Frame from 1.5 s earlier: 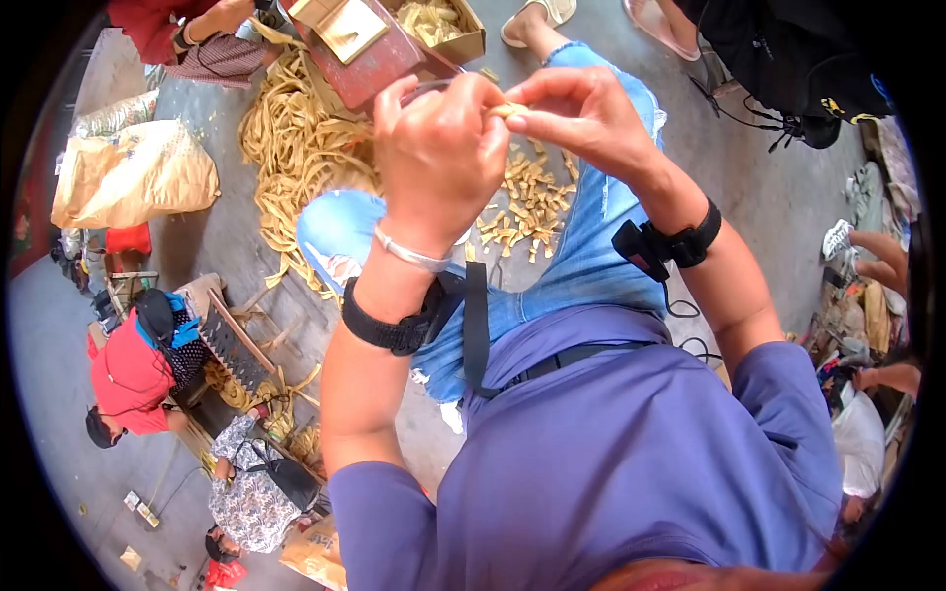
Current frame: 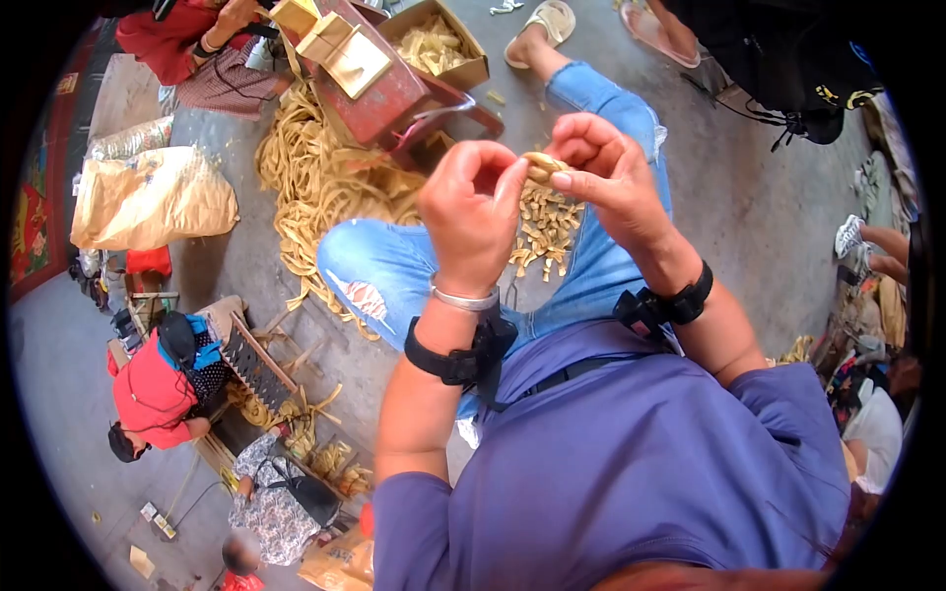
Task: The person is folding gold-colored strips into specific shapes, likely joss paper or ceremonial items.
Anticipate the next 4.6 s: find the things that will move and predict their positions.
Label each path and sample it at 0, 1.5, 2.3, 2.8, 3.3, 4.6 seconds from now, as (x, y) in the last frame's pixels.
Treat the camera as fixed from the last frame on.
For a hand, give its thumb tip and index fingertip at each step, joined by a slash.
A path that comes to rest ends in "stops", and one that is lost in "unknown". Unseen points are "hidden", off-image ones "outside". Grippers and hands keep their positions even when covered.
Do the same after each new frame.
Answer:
gold-colored strip being knotted: (542, 165) (480, 200) (408, 127) (346, 69) (350, 27) (567, 201)
left hand: (523, 169)/(506, 162) (455, 185)/(464, 203) (410, 140)/(402, 122) (343, 73)/(343, 70) (315, 70)/(331, 71) (526, 141)/(517, 141)
right hand: (555, 175)/(551, 135) (465, 213)/(466, 184) (415, 140)/(402, 113) (366, 59)/(362, 54) (354, 22)/(357, 26) (529, 134)/(528, 129)

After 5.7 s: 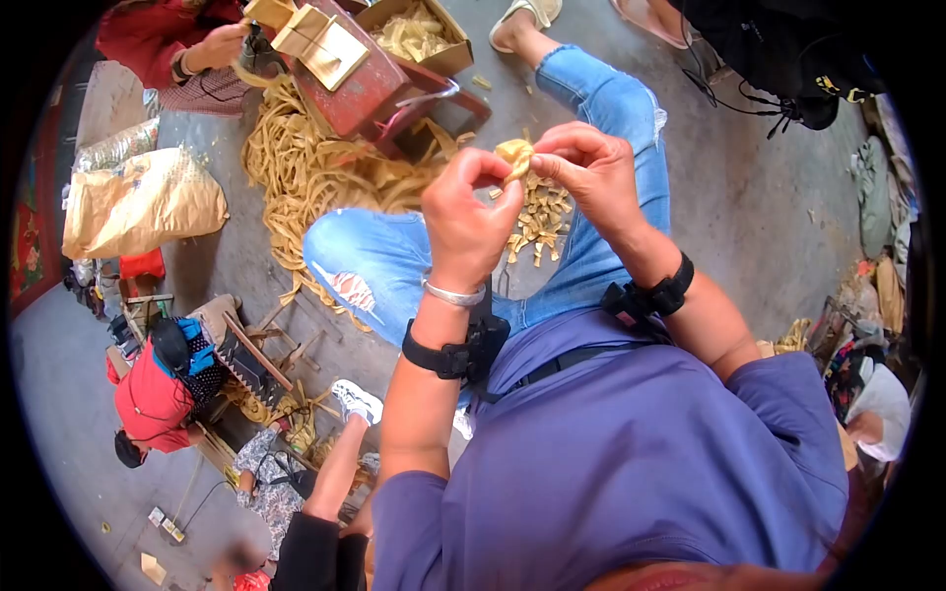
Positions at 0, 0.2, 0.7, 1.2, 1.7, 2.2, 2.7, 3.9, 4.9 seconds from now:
gold-colored strip being knotted: (513, 157) (516, 158) (543, 191) (538, 216) (543, 187) (533, 177) (552, 207) (506, 199) (442, 213)
left hand: (514, 175)/(505, 171) (512, 185)/(511, 186) (527, 193)/(523, 181) (530, 221)/(531, 203) (532, 201)/(520, 182) (536, 210)/(536, 206) (536, 205)/(540, 200) (478, 194)/(470, 191) (442, 225)/(437, 194)
right hand: (532, 160)/(540, 150) (534, 165)/(534, 156) (556, 204)/(548, 201) (557, 214)/(552, 205) (555, 204)/(545, 193) (548, 183)/(541, 174) (546, 215)/(544, 207) (525, 220)/(520, 203) (493, 210)/(471, 190)

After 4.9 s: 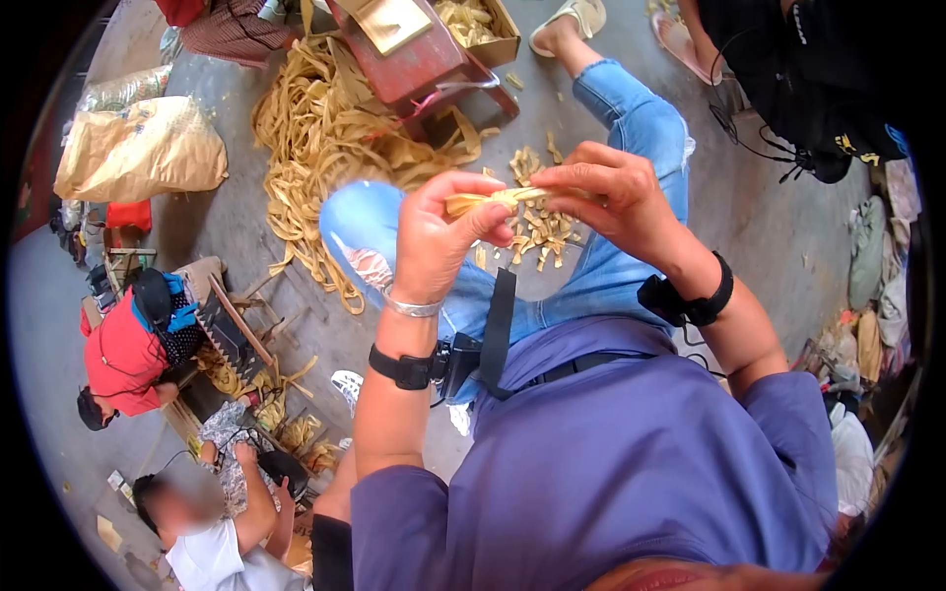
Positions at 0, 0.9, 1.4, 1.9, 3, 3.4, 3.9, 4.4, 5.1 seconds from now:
gold-colored strip being knotted: (506, 198) (481, 146) (413, 48) (384, 7) (580, 126) (588, 119) (611, 126) (607, 176) (597, 162)
left hand: (505, 210)/(499, 178) (487, 153)/(483, 120) (403, 50)/(406, 56) (373, 9)/(376, 12) (572, 110)/(569, 110) (588, 142)/(577, 147) (607, 141)/(603, 136) (603, 174)/(604, 164) (600, 180)/(593, 145)
right hand: (557, 205)/(542, 181) (503, 152)/(498, 135) (423, 42)/(427, 37) outside (612, 121)/(612, 113) (610, 128)/(610, 122) (620, 109)/(614, 116) (602, 186)/(602, 177) (612, 174)/(617, 146)

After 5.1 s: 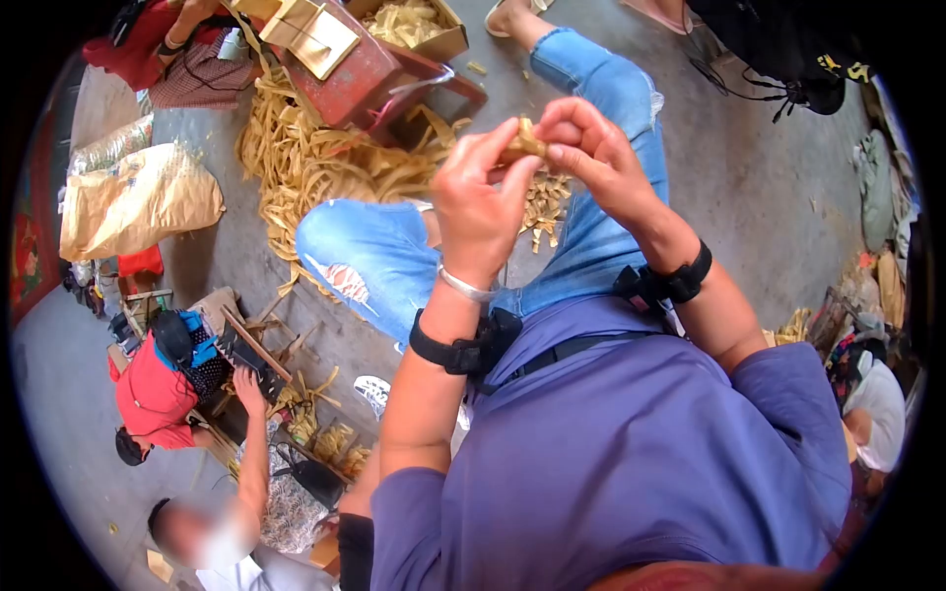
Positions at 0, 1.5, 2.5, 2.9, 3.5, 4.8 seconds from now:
gold-colored strip being knotted: (526, 142) (338, 61) (444, 20) (447, 97) (490, 116) (515, 166)
left hand: (532, 160)/(516, 125) (313, 74)/(319, 70) (478, 141)/(475, 133) (417, 89)/(408, 72) (486, 123)/(481, 120) (517, 186)/(517, 187)
right hand: (545, 151)/(548, 120) (356, 47)/(350, 40) outside (497, 72)/(489, 61) (501, 127)/(496, 109) (539, 178)/(534, 160)

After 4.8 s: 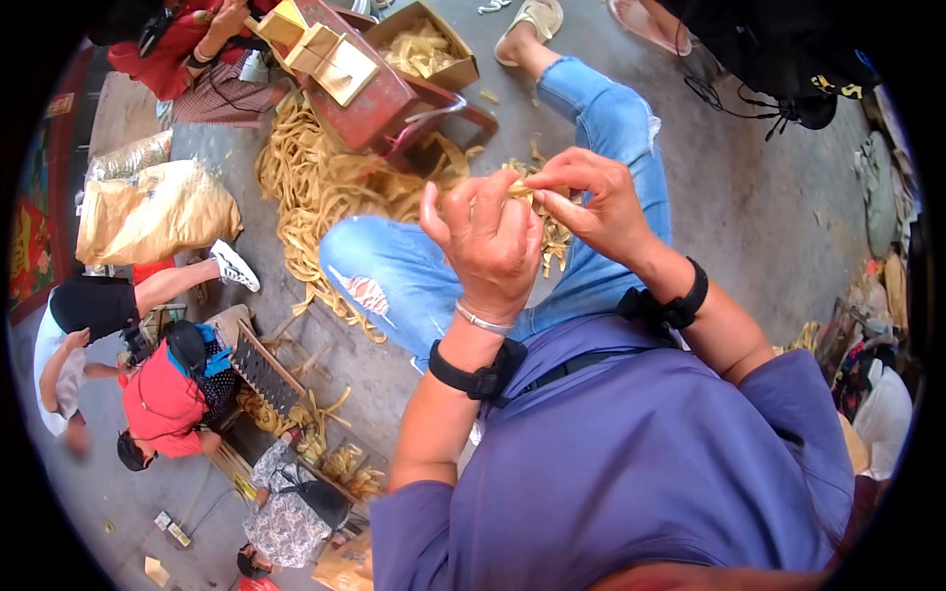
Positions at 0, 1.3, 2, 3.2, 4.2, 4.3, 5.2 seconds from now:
gold-colored strip being knotted: (522, 188) (556, 228) (546, 228) (516, 228) (463, 184) (442, 171) (354, 37)
left hand: (523, 206)/(523, 207) (545, 236)/(551, 228) (540, 235)/(522, 196) (472, 222)/(469, 227) (433, 182)/(459, 173) (429, 160)/(439, 151) (311, 80)/(321, 81)
right hand: (543, 199)/(539, 182) (568, 233)/(551, 199) (565, 233)/(561, 218) (558, 235)/(559, 235) (477, 181)/(458, 162) (462, 167)/(443, 155) (358, 36)/(355, 39)

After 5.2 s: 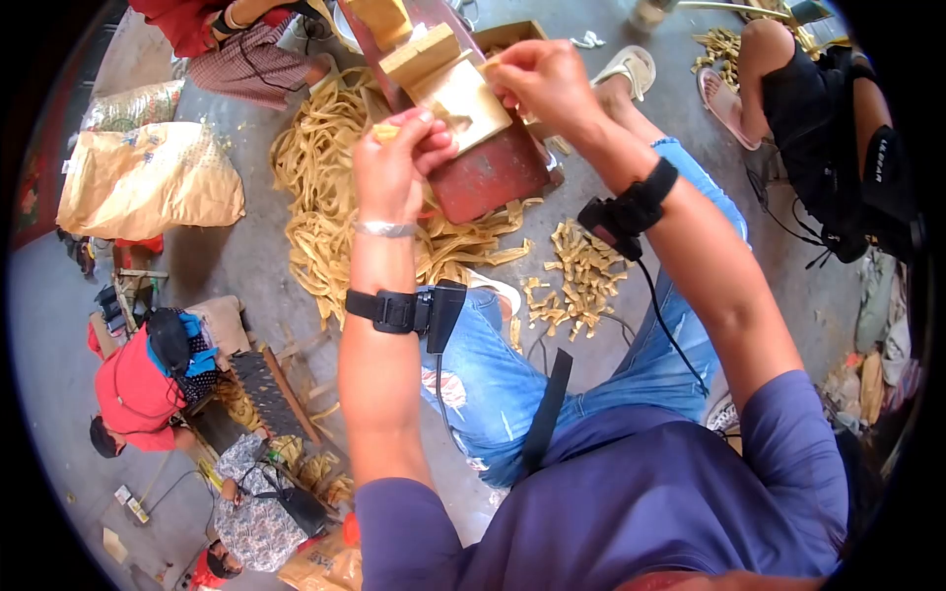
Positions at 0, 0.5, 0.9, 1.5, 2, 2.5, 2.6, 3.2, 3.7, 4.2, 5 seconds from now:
long gold-colored strip: hidden hidden hidden hidden (380, 262) (359, 278) (313, 303) (210, 519) (562, 545) (488, 461) (636, 446)
left hand: (421, 109)/(429, 111) (566, 255)/(563, 260) (331, 230)/(348, 218) (252, 339)/(257, 321) (327, 320)/(332, 314) (342, 286)/(345, 281) (290, 306)/(294, 300) (163, 573)/(141, 554) (491, 524)/(496, 525) (506, 486)/(478, 450) (636, 386)/(613, 400)
right hand: (499, 66)/(489, 66) (592, 50)/(579, 31) (540, 260)/(533, 259) (414, 244)/(408, 239) (397, 246)/(398, 242) (401, 241)/(399, 227) (423, 271)/(424, 261) (458, 376)/(446, 364) (771, 528)/(704, 542) (516, 449)/(505, 431) (673, 478)/(663, 494)

